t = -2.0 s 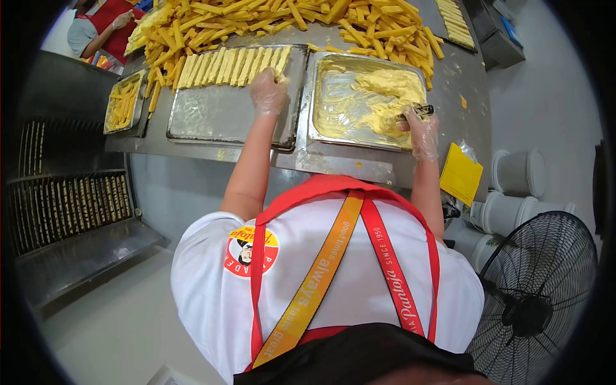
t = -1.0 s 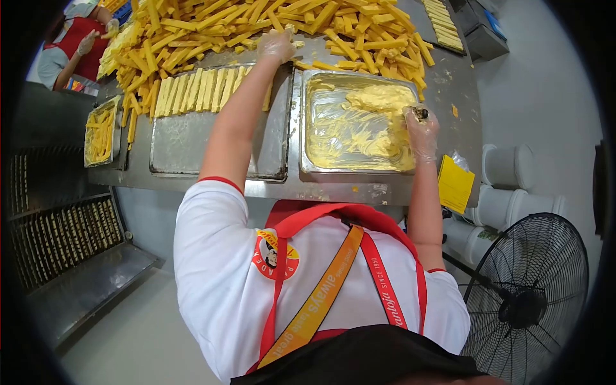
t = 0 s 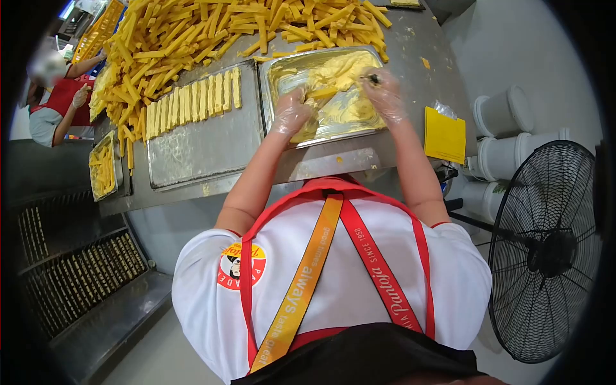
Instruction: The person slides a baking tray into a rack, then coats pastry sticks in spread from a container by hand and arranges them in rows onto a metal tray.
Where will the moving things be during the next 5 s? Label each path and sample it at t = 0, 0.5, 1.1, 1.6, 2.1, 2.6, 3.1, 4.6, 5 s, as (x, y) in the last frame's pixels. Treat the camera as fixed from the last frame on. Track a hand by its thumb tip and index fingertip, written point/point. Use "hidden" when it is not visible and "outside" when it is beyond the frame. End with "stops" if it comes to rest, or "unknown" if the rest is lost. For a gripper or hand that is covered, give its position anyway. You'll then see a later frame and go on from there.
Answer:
black-handled spatula: (372, 79) (373, 77) (369, 88) (379, 71) (375, 77) (364, 87) (362, 73) (346, 84) (368, 68)
yellow pastry stick: (322, 93) (329, 97) (325, 98) (335, 96) (322, 98) (243, 82) hidden (243, 83) (243, 83)
left hand: (305, 104)/(307, 88) (311, 103)/(305, 83) (307, 108)/(299, 100) (309, 112)/(315, 105) (308, 111)/(298, 104) (246, 100)/(242, 99) (241, 77)/(229, 70) (309, 97)/(305, 79) (303, 99)/(298, 81)
right hand: (365, 79)/(368, 72) (362, 78)/(359, 75) (358, 87)/(356, 82) (364, 70)/(364, 67) (361, 76)/(361, 72) (349, 89)/(351, 85) (352, 73)/(357, 70) (336, 86)/(340, 78) (354, 71)/(356, 68)

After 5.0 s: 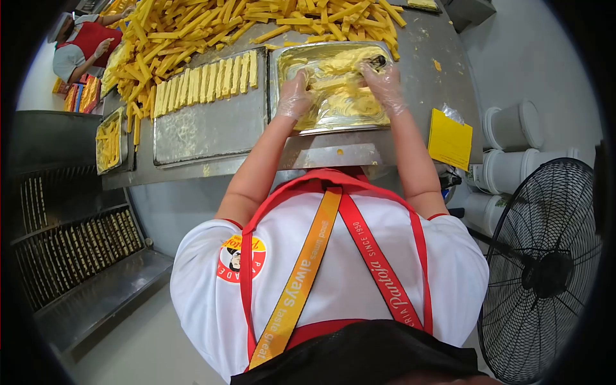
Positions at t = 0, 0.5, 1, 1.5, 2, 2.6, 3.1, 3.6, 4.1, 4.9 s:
black-handled spatula: (375, 63) (376, 72) (380, 74) (343, 94) (347, 76) (353, 72) (366, 74) (356, 77) (376, 65) (371, 77)
yellow pastry stick: (332, 83) (330, 85) (253, 71) (261, 67) stops
yellow pastry stick: hidden hidden hidden hidden hidden (265, 23) (321, 76) (328, 84) (333, 85) (327, 87)
left hand: (309, 89)/(306, 71) (311, 92)/(307, 83) (251, 91)/(247, 89) (258, 90)/(252, 85) (238, 42)/(236, 36) (254, 29)/(254, 23) (300, 71)/(298, 69) (316, 91)/(314, 82) (311, 96)/(306, 82) (308, 94)/(303, 89)
right hand: (361, 64)/(363, 61) (359, 71)/(360, 67) (366, 73)/(368, 73) (336, 93)/(337, 88) (339, 78)/(341, 76) (347, 73)/(351, 66) (358, 75)/(361, 71) (349, 76)/(349, 71) (362, 67)/(362, 63) (356, 77)/(357, 73)

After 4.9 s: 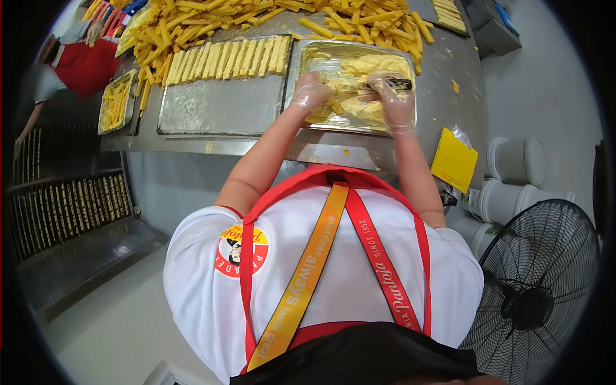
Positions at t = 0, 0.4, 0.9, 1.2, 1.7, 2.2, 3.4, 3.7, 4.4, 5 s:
black-handled spatula: (393, 85) (355, 91) (390, 91) (396, 85) (383, 81) (377, 91) (386, 92) (417, 86) (410, 98) (387, 74)
yellow pastry stick: (346, 87) (217, 73) (165, 108) stops
left hand: (327, 89)/(322, 83) (208, 89)/(203, 86) (160, 125)/(154, 124) (173, 110)/(163, 106) (299, 90)/(297, 83) (301, 93)/(299, 83) (303, 90)/(295, 82) (331, 50)/(318, 36) (358, 40)/(356, 28) (331, 88)/(329, 69)
right hand: (379, 83)/(379, 79) (341, 93)/(343, 91) (382, 90)/(387, 84) (382, 84)/(387, 83) (365, 84)/(369, 81) (362, 91)/(365, 88) (389, 88)/(389, 82) (410, 90)/(410, 80) (404, 105)/(406, 96) (373, 73)/(374, 72)

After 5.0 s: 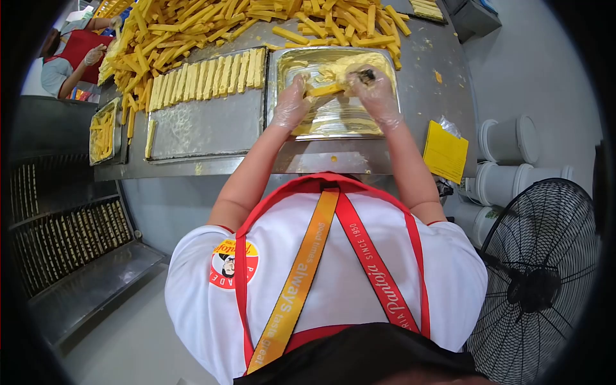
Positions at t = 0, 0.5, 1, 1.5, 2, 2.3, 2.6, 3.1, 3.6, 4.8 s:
black-handled spatula: (364, 76) (376, 75) (373, 84) (377, 76) (367, 73) (379, 78) (371, 83) (375, 68) (364, 68) (358, 86)
yellow pastry stick: (325, 90) (329, 89) (325, 91) (328, 94) (324, 89) (240, 92) (154, 136) stops
yellow pastry stick: hidden hidden hidden hidden hidden hidden hidden hidden (294, 36) (320, 85)
left hand: (310, 97)/(306, 78) (305, 96)/(302, 76) (305, 98)/(299, 91) (302, 102)/(302, 94) (299, 107)/(303, 96) (229, 112)/(223, 107) (155, 150)/(152, 150) (171, 109)/(150, 106) (281, 31)/(286, 23) (308, 88)/(308, 67)
right hand: (349, 77)/(351, 76) (361, 76)/(361, 74) (355, 81)/(358, 77) (360, 76)/(363, 74) (351, 71)/(353, 68) (362, 77)/(366, 76) (356, 79)/(362, 76) (355, 74)/(358, 74) (355, 68)/(361, 63) (342, 83)/(345, 77)

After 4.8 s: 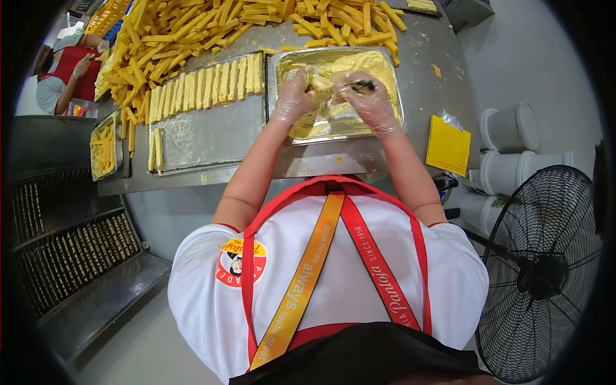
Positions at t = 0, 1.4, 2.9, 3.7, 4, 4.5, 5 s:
black-handled spatula: (360, 87) (380, 79) (340, 98) (352, 87) (369, 86) (368, 68) (369, 77)
yellow pastry stick: (322, 89) (332, 92) (163, 144) stops
yellow pastry stick: hidden hidden hidden hidden hidden (298, 20) (325, 88)
left hand: (309, 91)/(308, 70) (311, 100)/(304, 93) (165, 163)/(161, 162) (307, 46)/(307, 33) (320, 36)/(317, 31) (284, 32)/(275, 28) (309, 91)/(310, 73)
right hand: (344, 85)/(346, 78) (363, 78)/(365, 76) (331, 99)/(334, 96) (345, 90)/(346, 85) (361, 83)/(366, 77) (361, 67)/(365, 62) (351, 79)/(353, 74)

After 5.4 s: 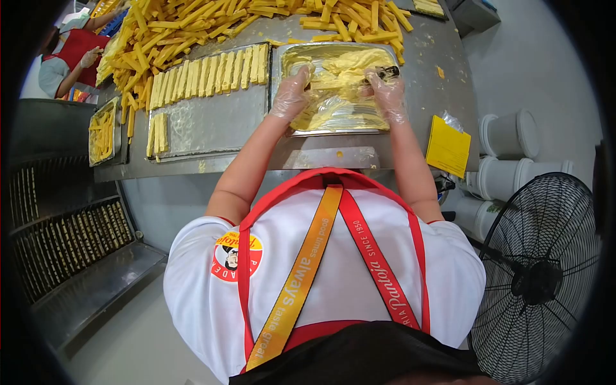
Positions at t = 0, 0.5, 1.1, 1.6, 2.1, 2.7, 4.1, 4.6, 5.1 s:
black-handled spatula: (385, 73) (375, 81) (381, 65) (377, 62) (354, 77) (360, 79) (373, 72) (382, 73) (390, 65)
yellow pastry stick: (334, 84) (332, 89) (334, 83) (297, 87) (170, 128) stops
left hand: (310, 88)/(310, 67) (311, 90)/(300, 82) (302, 94)/(311, 82) (279, 105)/(272, 97) (171, 148)/(166, 145) (261, 48)/(256, 37) (316, 83)/(317, 59) (314, 86)/(306, 79) (314, 92)/(311, 80)
right hand: (363, 74)/(365, 72) (358, 78)/(359, 74) (363, 65)/(365, 64) (358, 66)/(362, 65) (338, 78)/(342, 74) (350, 81)/(352, 80) (356, 72)/(357, 67) (365, 71)/(367, 66) (371, 62)/(373, 57)

